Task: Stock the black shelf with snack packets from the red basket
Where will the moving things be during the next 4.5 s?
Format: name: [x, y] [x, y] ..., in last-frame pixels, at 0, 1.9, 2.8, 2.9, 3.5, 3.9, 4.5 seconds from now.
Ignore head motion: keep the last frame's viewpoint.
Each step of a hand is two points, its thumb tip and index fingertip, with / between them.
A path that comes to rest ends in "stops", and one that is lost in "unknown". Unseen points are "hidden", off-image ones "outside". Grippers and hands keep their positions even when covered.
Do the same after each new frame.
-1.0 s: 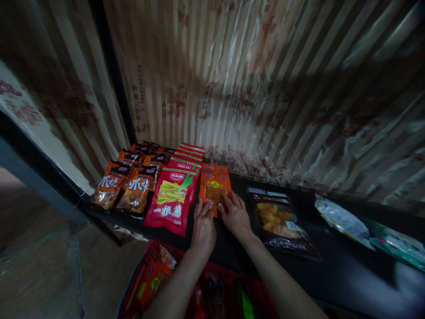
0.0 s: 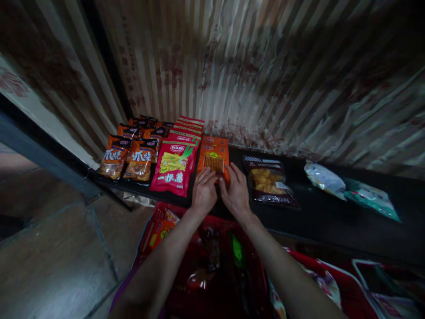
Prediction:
orange snack stick packet: hidden [207, 264] [222, 265] [224, 261] [228, 232] [229, 223] [221, 219]
right hand: [223, 181]/[224, 168] [217, 275]/[217, 249] [234, 250]/[224, 245] [239, 240]/[227, 235] [248, 216]/[238, 210] [244, 207]/[237, 205] [237, 211]/[230, 206]

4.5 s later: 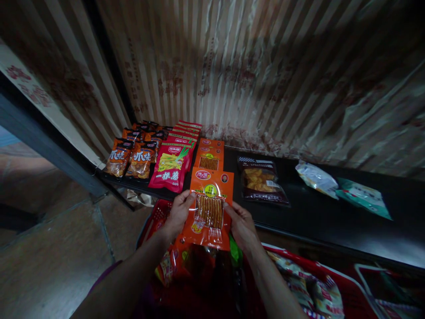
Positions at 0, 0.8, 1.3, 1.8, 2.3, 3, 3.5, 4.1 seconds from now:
orange snack stick packet: [209, 210] [217, 202] [218, 196] [213, 190] [205, 201] [202, 210] [207, 206] [224, 196]
left hand: [198, 194]/[198, 198] [204, 202]/[204, 201] [206, 205]/[208, 201] [203, 199]/[203, 195] [189, 184]/[191, 184] [180, 178]/[182, 182] [192, 186]/[194, 184] [210, 205]/[205, 187]
right hand: [223, 203]/[220, 199] [230, 203]/[229, 200] [231, 202]/[229, 197] [222, 212]/[222, 200] [220, 220]/[216, 208] [217, 226]/[212, 214] [225, 216]/[218, 210] [242, 201]/[234, 196]

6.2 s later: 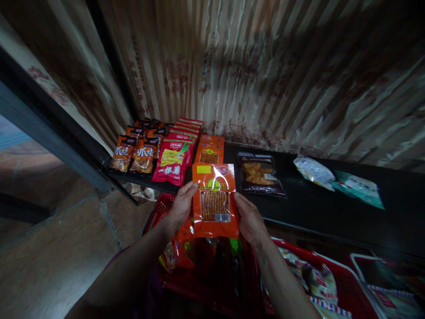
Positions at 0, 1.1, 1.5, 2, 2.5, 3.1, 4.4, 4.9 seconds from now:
orange snack stick packet: [215, 201] [214, 182] [212, 180] [216, 181] [225, 182] [230, 183] [219, 155] [208, 155]
left hand: [199, 184]/[202, 184] [205, 189]/[206, 185] [204, 188]/[205, 182] [211, 193]/[214, 186] [216, 200]/[222, 187] [213, 197]/[209, 189] [205, 174]/[208, 165] [203, 177]/[206, 167]
right hand: [233, 194]/[231, 193] [229, 197]/[230, 188] [226, 198]/[231, 183] [227, 200]/[226, 183] [220, 205]/[225, 185] [235, 195]/[232, 193] [219, 170]/[223, 161] [212, 164]/[214, 158]

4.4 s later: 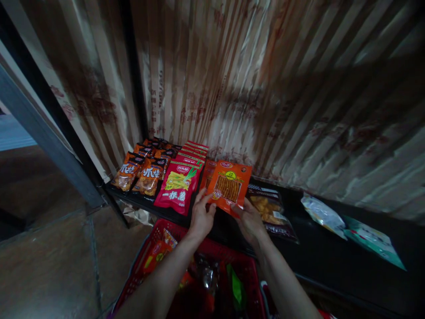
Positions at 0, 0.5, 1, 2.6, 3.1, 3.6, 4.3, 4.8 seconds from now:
orange snack stick packet: [228, 187] [214, 184] [215, 186] stops
orange snack stick packet: hidden hidden hidden hidden [213, 311] outside hidden hidden
left hand: [214, 206]/[217, 196] [209, 207]/[213, 197] [209, 211]/[214, 200] [195, 303]/[201, 296] [193, 289]/[197, 288] [192, 307]/[200, 311] unknown
right hand: [230, 205]/[233, 194] [219, 194]/[220, 187] unknown

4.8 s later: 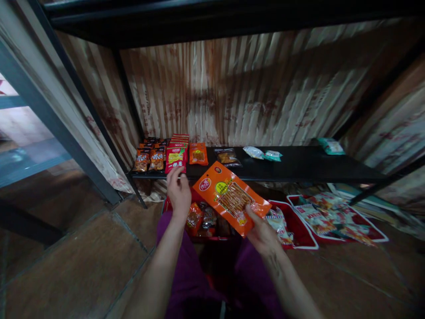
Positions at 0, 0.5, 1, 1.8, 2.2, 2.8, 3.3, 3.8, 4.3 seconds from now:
orange snack stick packet: [231, 198] [226, 201] [227, 212] [221, 209] [220, 210] [217, 207] [217, 209] [215, 204] [215, 203]
left hand: [185, 177]/[187, 171] [210, 199]/[211, 195] [213, 201]/[214, 198] [202, 187]/[200, 185] [203, 185]/[201, 181] [206, 202]/[207, 197] [204, 202]/[205, 197] [201, 197]/[202, 195] [201, 196]/[202, 196]
right hand: [244, 204]/[243, 199] [239, 213]/[232, 209] [246, 202]/[241, 194] [237, 213]/[233, 208] [237, 214]/[232, 207] [241, 199]/[237, 194] [235, 188]/[236, 184] [228, 198]/[230, 193] [230, 193]/[231, 192]

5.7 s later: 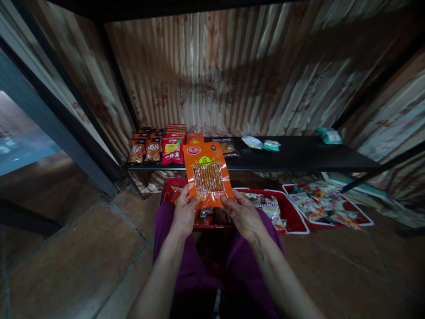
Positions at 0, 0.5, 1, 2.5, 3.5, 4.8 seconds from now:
orange snack stick packet: [208, 175] [211, 177] [211, 178] [203, 185] [211, 196] [214, 196]
left hand: [204, 196]/[200, 183] [206, 198]/[201, 184] [207, 199]/[202, 185] [191, 185]/[198, 183] [195, 186]/[202, 185] [197, 186]/[195, 185]
right hand: [222, 197]/[223, 190] [223, 199]/[224, 192] [226, 196]/[226, 189] [203, 217]/[194, 202] [224, 201]/[223, 195] [228, 203]/[227, 197]

